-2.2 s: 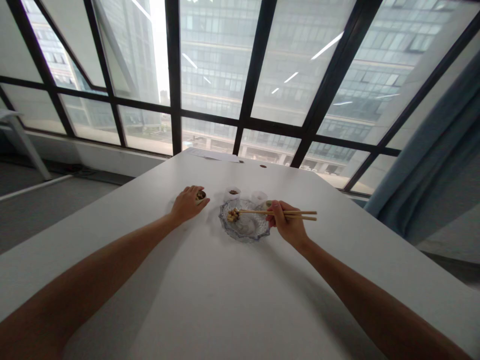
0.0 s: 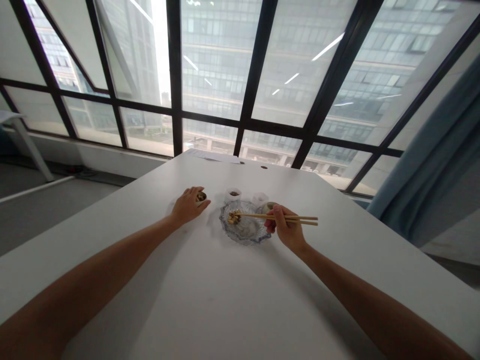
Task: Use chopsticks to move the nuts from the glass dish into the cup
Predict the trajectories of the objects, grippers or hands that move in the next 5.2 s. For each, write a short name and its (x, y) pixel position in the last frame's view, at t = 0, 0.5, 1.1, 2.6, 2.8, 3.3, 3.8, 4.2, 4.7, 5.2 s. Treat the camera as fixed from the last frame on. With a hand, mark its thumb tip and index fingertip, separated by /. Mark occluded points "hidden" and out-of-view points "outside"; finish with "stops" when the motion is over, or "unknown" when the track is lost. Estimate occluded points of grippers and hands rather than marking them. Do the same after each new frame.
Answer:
pair of wooden chopsticks: (278, 218) (278, 222) (280, 217) (293, 206) (304, 205) (280, 214) (300, 204) (291, 212) (300, 206) (306, 206)
left hand: (208, 201)/(204, 190) (210, 210)/(204, 192) (211, 208)/(204, 193) (254, 200)/(264, 184) (254, 203)/(260, 186) (226, 192)/(225, 183) (241, 195)/(240, 186) (256, 206)/(256, 193) (253, 200)/(263, 183) (258, 204)/(259, 186)
right hand: (275, 205)/(268, 217) (274, 211)/(268, 222) (283, 202)/(273, 216) (288, 198)/(285, 208) (303, 192)/(290, 204) (276, 204)/(270, 216) (305, 192)/(291, 204) (288, 198)/(282, 213) (301, 192)/(290, 206) (306, 191)/(291, 203)

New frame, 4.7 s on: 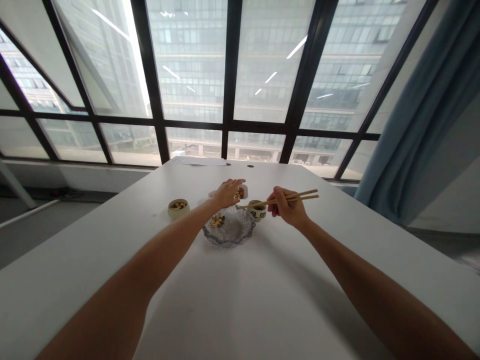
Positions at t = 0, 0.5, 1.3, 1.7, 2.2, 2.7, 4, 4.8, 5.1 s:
pair of wooden chopsticks: (277, 201) (282, 200) (271, 203) (259, 212) (255, 222) (256, 223) (312, 229) (306, 210) (261, 217)
left hand: (238, 200)/(246, 182) (243, 204)/(243, 186) (191, 210)/(181, 194) (190, 212)/(179, 195) (188, 214)/(177, 198) (187, 214)/(177, 198) (260, 220)/(262, 197) (247, 206)/(247, 195) (192, 198)/(196, 198)
right hand: (274, 186)/(269, 202) (279, 185)/(269, 199) (269, 194)/(263, 203) (258, 200)/(253, 213) (246, 216)/(250, 230) (246, 214)/(250, 228) (299, 225)/(296, 227) (302, 196)/(290, 209) (253, 207)/(254, 221)

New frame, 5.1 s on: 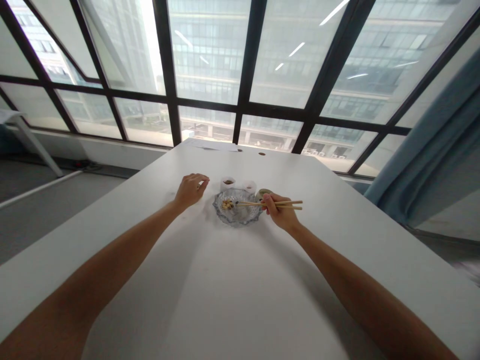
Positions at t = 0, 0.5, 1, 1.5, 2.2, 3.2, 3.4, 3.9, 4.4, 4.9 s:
pair of wooden chopsticks: (269, 204) (267, 210) (264, 215) (274, 207) (282, 202) (264, 199) (261, 204) (262, 206) (267, 198) (253, 188)
left hand: (207, 181)/(210, 182) (199, 188)/(196, 180) (202, 192)/(195, 181) (204, 197)/(197, 180) (227, 183)/(221, 170) (226, 184)/(224, 172) (211, 181)/(209, 176) (206, 198)/(197, 183) (208, 203)/(201, 184) (210, 204)/(204, 186)
right hand: (264, 195)/(262, 207) (263, 198)/(258, 209) (257, 207)/(258, 219) (281, 195)/(273, 206) (291, 191)/(279, 200) (259, 188)/(256, 203) (253, 195)/(254, 210) (254, 198)/(253, 210) (273, 185)/(264, 197) (250, 174)/(243, 188)

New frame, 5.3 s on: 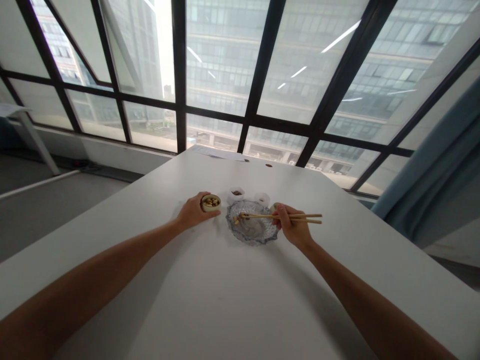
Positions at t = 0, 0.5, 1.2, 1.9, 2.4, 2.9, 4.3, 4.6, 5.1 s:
pair of wooden chopsticks: (282, 217) (279, 216) (284, 211) (278, 208) (285, 224) (299, 231) (286, 221) (289, 224) (315, 216)
left hand: (218, 212)/(211, 196) (218, 213)/(211, 196) (219, 214)/(212, 196) (219, 214)/(212, 196) (218, 214)/(210, 196) (217, 214)/(208, 196) (217, 212)/(209, 196) (216, 211)/(207, 195) (233, 205)/(229, 189)
right hand: (278, 204)/(273, 217) (274, 202)/(269, 217) (294, 195)/(284, 209) (277, 197)/(266, 209) (281, 212)/(274, 224) (306, 218)/(298, 231) (282, 210)/(277, 223) (281, 213)/(278, 227) (328, 198)/(315, 214)

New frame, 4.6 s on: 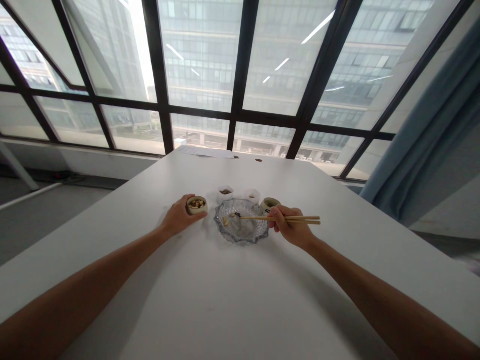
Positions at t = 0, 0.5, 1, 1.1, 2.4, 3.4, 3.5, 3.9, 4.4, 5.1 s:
pair of wooden chopsticks: (280, 219) (306, 208) (337, 204) (338, 204) (316, 208) (270, 214) (271, 214) (283, 209) (275, 217) (287, 205)
left hand: (206, 213)/(196, 197) (222, 205)/(217, 189) (276, 216)/(274, 192) (275, 218)/(276, 193) (206, 194)/(205, 190) (201, 201)/(198, 195) (201, 202)/(198, 195) (207, 200)/(206, 190) (252, 196)/(248, 184) (252, 198)/(257, 178)
right hand: (271, 209)/(269, 223) (316, 189)/(306, 206) (335, 189)/(319, 203) (336, 189)/(320, 203) (303, 195)/(295, 209) (261, 205)/(262, 219) (263, 205)/(262, 217) (286, 195)/(277, 209) (270, 207)/(268, 221) (292, 191)/(282, 205)

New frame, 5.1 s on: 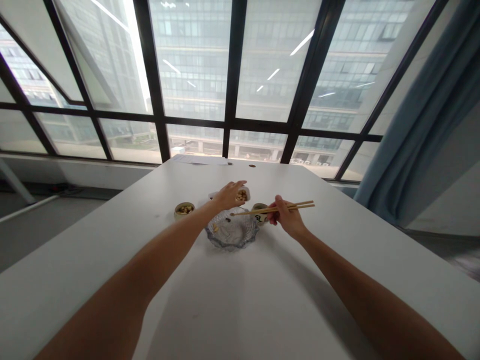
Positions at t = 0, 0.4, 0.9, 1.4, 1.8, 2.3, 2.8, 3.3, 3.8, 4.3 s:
pair of wooden chopsticks: (274, 209) (288, 204) (283, 211) (257, 227) (257, 229) (260, 226) (261, 231) (271, 222) stops
left hand: (243, 203)/(248, 183) (244, 203)/(247, 184) (243, 204)/(242, 190) (198, 205)/(199, 199) (194, 208)/(193, 199) stops
right hand: (277, 196)/(269, 209) (288, 193)/(279, 203) (283, 196)/(271, 210) (251, 217)/(248, 230) (251, 218)/(247, 230) (255, 215)/(250, 228) (247, 225)/(249, 236) (270, 210)/(273, 222) stops

